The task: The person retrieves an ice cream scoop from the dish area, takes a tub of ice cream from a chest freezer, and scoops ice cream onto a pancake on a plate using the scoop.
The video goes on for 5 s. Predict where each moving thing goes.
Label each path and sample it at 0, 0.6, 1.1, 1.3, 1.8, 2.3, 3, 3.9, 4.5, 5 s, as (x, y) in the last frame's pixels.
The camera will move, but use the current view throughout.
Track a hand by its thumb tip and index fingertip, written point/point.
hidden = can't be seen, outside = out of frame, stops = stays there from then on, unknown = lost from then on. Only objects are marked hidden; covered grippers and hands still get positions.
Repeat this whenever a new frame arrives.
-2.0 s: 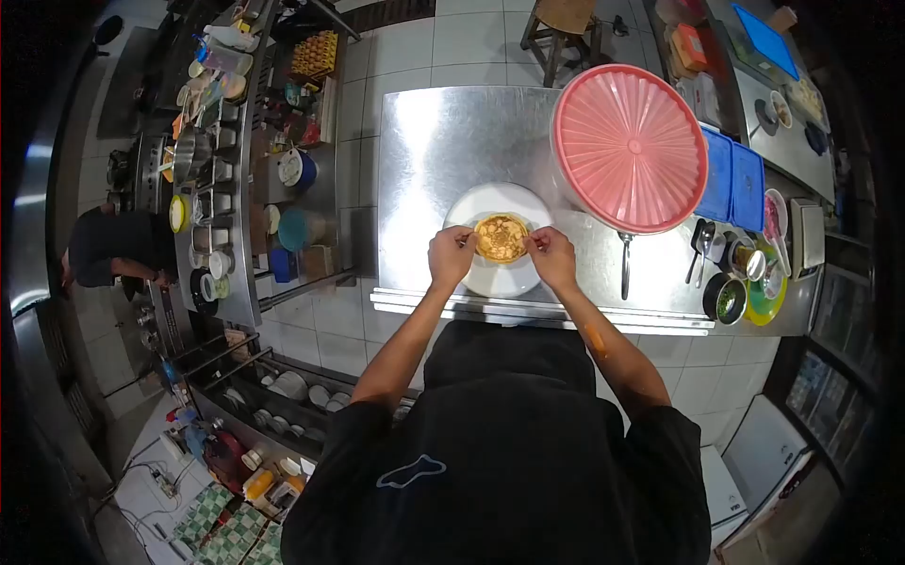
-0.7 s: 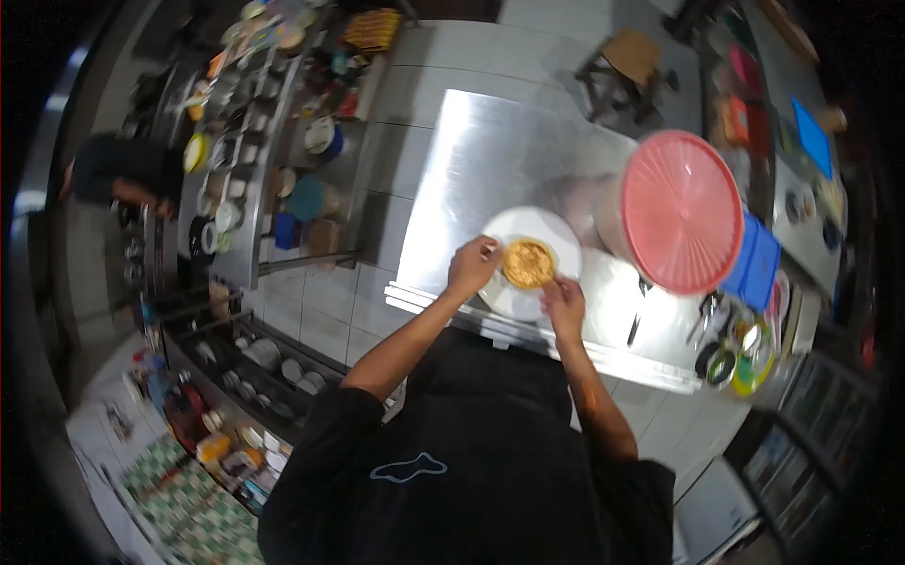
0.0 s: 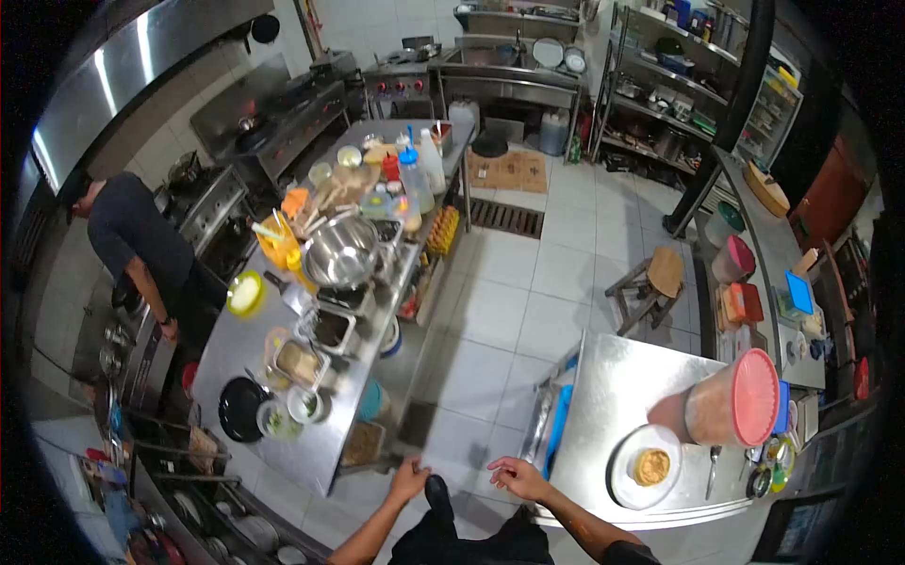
metal ice cream scoop: hidden hidden hidden hidden hidden (549, 1) outside (549, 49) (527, 24) (508, 28)
clear drinking glass: hidden hidden hidden (474, 6) (474, 6) (474, 6) (474, 6) (474, 4) (469, 9) (497, 60)
left hand: (430, 468)/(418, 461) (474, 317)/(469, 316) (525, 170)/(520, 176) (529, 127)/(526, 130) (506, 125)/(502, 128) (494, 110)/(492, 115) (482, 102)/(477, 106) outside outside (487, 45)/(494, 48)
right hand: (499, 474)/(490, 467) (529, 364)/(526, 365) (573, 195)/(571, 198) (614, 226)/(617, 232) (601, 96)/(604, 99) (560, 6)/(561, 5) (552, 3)/(558, 5) (550, 53)/(558, 57) (531, 28)/(532, 29) (512, 31)/(512, 32)

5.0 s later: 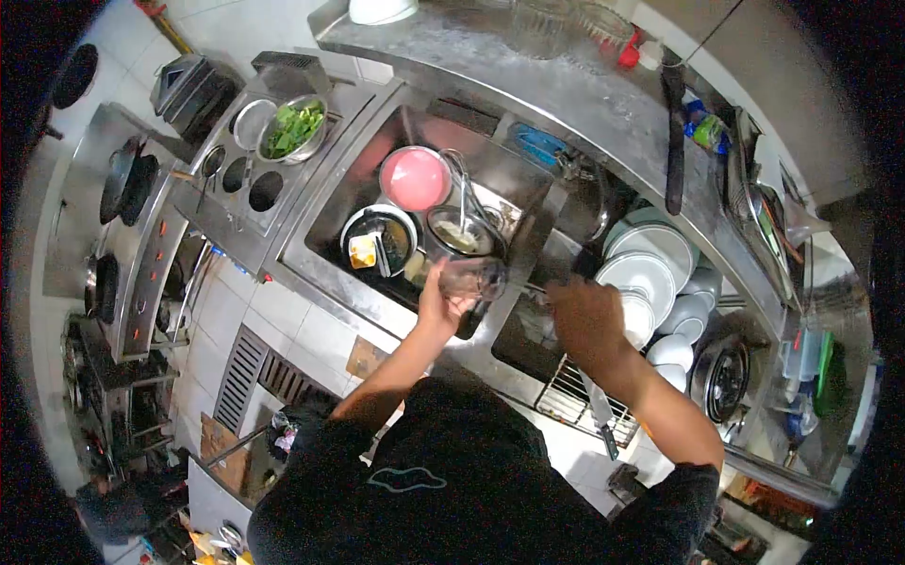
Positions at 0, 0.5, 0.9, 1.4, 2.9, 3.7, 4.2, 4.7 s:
metal ice cream scoop: (544, 292) (548, 280) (559, 272) (550, 231) (555, 232) (546, 248) (589, 367) outside
clear drinking glass: (471, 278) (524, 290) (535, 278) (527, 252) (532, 247) (520, 263) (544, 355) (526, 542)
left hand: (440, 259)/(466, 263) (510, 262)/(524, 263) (515, 244)/(531, 252) (508, 217)/(526, 227) (515, 210)/(535, 221) (513, 226)/(533, 236) (577, 343)/(582, 359) (540, 550)/(529, 558)
right hand: (553, 309)/(557, 300) (562, 293)/(570, 288) (585, 232)/(578, 206) unknown

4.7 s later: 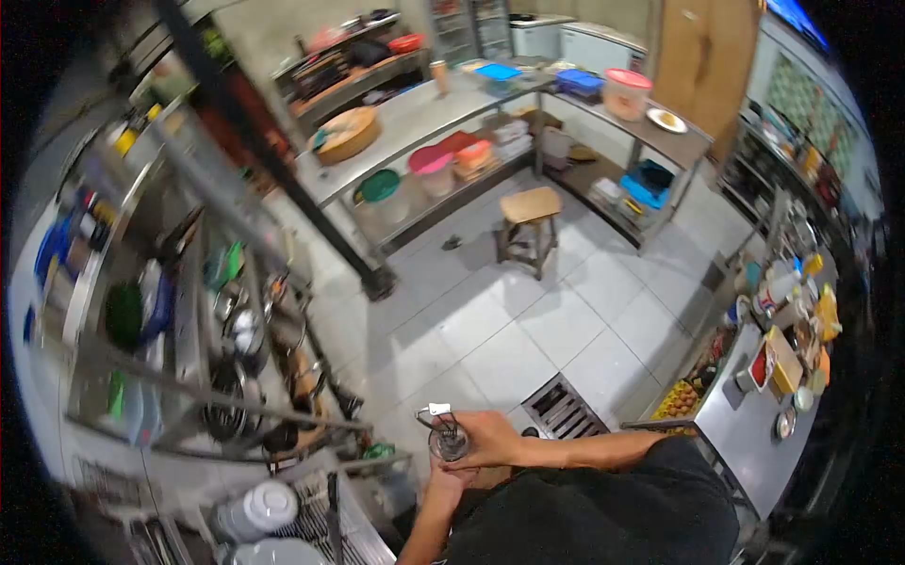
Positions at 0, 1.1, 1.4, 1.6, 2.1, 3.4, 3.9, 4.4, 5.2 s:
metal ice cream scoop: (441, 427) (746, 179) (755, 156) (766, 134) (751, 102) (566, 38) (543, 55) (545, 51) hidden
clear drinking glass: (450, 444) (742, 183) (753, 160) (759, 155) (751, 107) (571, 39) (547, 55) (547, 51) hidden
left hand: (438, 426)/(454, 424) (735, 186)/(741, 192) (744, 168)/(751, 170) (748, 168)/(749, 170) (731, 125)/(730, 129) (633, 105)/(636, 109) (614, 100)/(616, 104) (605, 96)/(604, 99) (561, 66)/(560, 68)
right hand: (448, 467)/(439, 423) (741, 166)/(750, 174) (754, 143)/(760, 149) (759, 132)/(765, 136) (749, 108)/(749, 103) (573, 41)/(566, 38) (551, 56)/(539, 55) (554, 51)/(542, 51) (605, 53)/(608, 55)

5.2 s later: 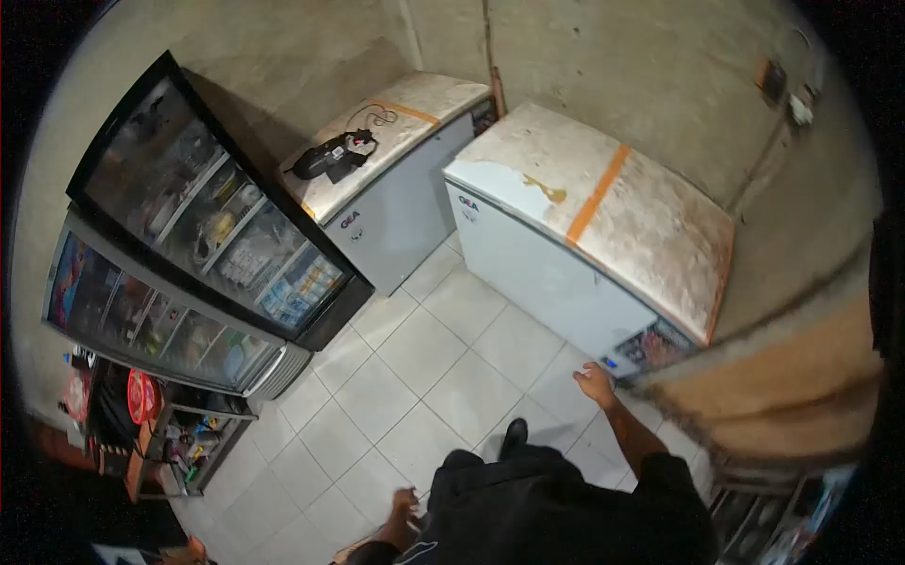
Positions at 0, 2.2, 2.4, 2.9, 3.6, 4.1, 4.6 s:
worn freezer lid with orange tape and peeled corner: (600, 202) (619, 106) (614, 103) (597, 97) (574, 91) (659, 121) (674, 125)
left hand: (418, 489)/(418, 487) (600, 37)/(592, 27) (597, 34)/(591, 27) unknown
right hand: (577, 377)/(584, 371) (536, 183)/(536, 190) (538, 192)/(539, 197) unknown

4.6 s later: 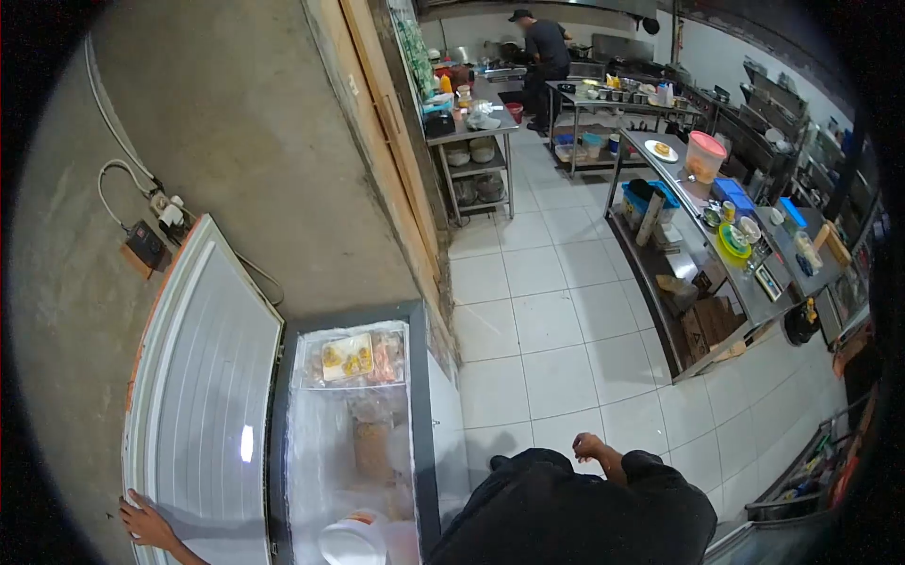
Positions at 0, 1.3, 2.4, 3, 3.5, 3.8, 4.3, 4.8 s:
worn freezer lid with orange tape and peeled corner: (201, 403) (200, 405) (332, 466) (329, 480) stops
left hand: (132, 492)/(120, 503) (131, 493)/(123, 506) outside unknown
right hand: (574, 450)/(574, 451) (565, 479)/(562, 478) (416, 520)/(428, 516) outside outside unknown

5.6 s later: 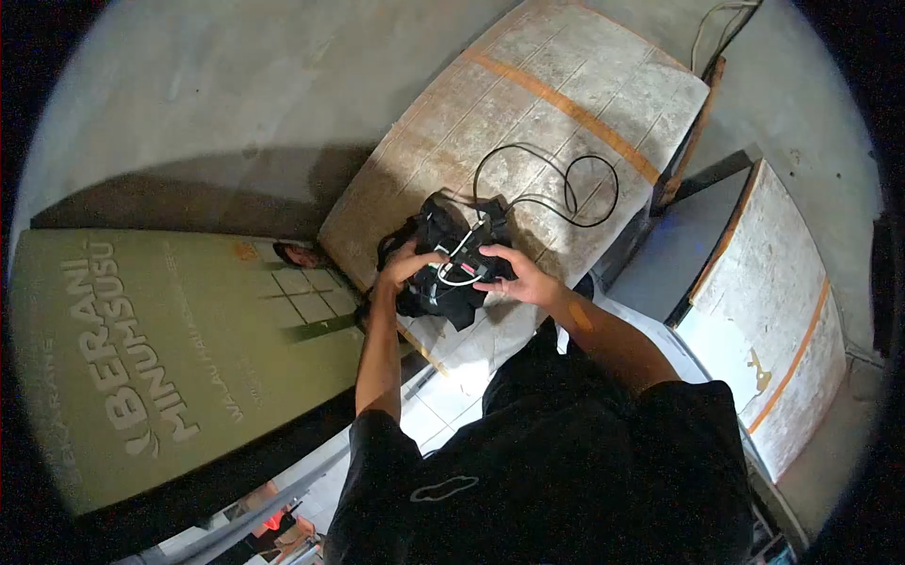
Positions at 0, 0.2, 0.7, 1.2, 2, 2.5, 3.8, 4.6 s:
black strap harness with cables: (450, 263) (454, 260) (734, 253) (789, 345) (768, 349) (787, 345) stops
worn freezer lid with orange tape: (516, 177) (516, 177) (516, 177) (516, 177) (516, 177) (515, 172) (370, 83) (431, 66)
round white ice cream tub: hidden hidden hidden hidden hidden hidden (572, 179) (667, 156)
left hand: (444, 260)/(436, 246) (450, 257)/(443, 244) (778, 270)/(757, 231) (811, 348)/(809, 341) (734, 276)/(725, 276) (484, 306)/(505, 298) (236, 89)/(212, 109) (379, 151)/(294, 138)
right hand: (489, 270)/(477, 251) (497, 249)/(482, 242) (830, 313)/(806, 278) (824, 371)/(819, 359) (799, 366)/(791, 367) (795, 335)/(806, 331) (600, 160)/(602, 154) (741, 185)/(727, 168)

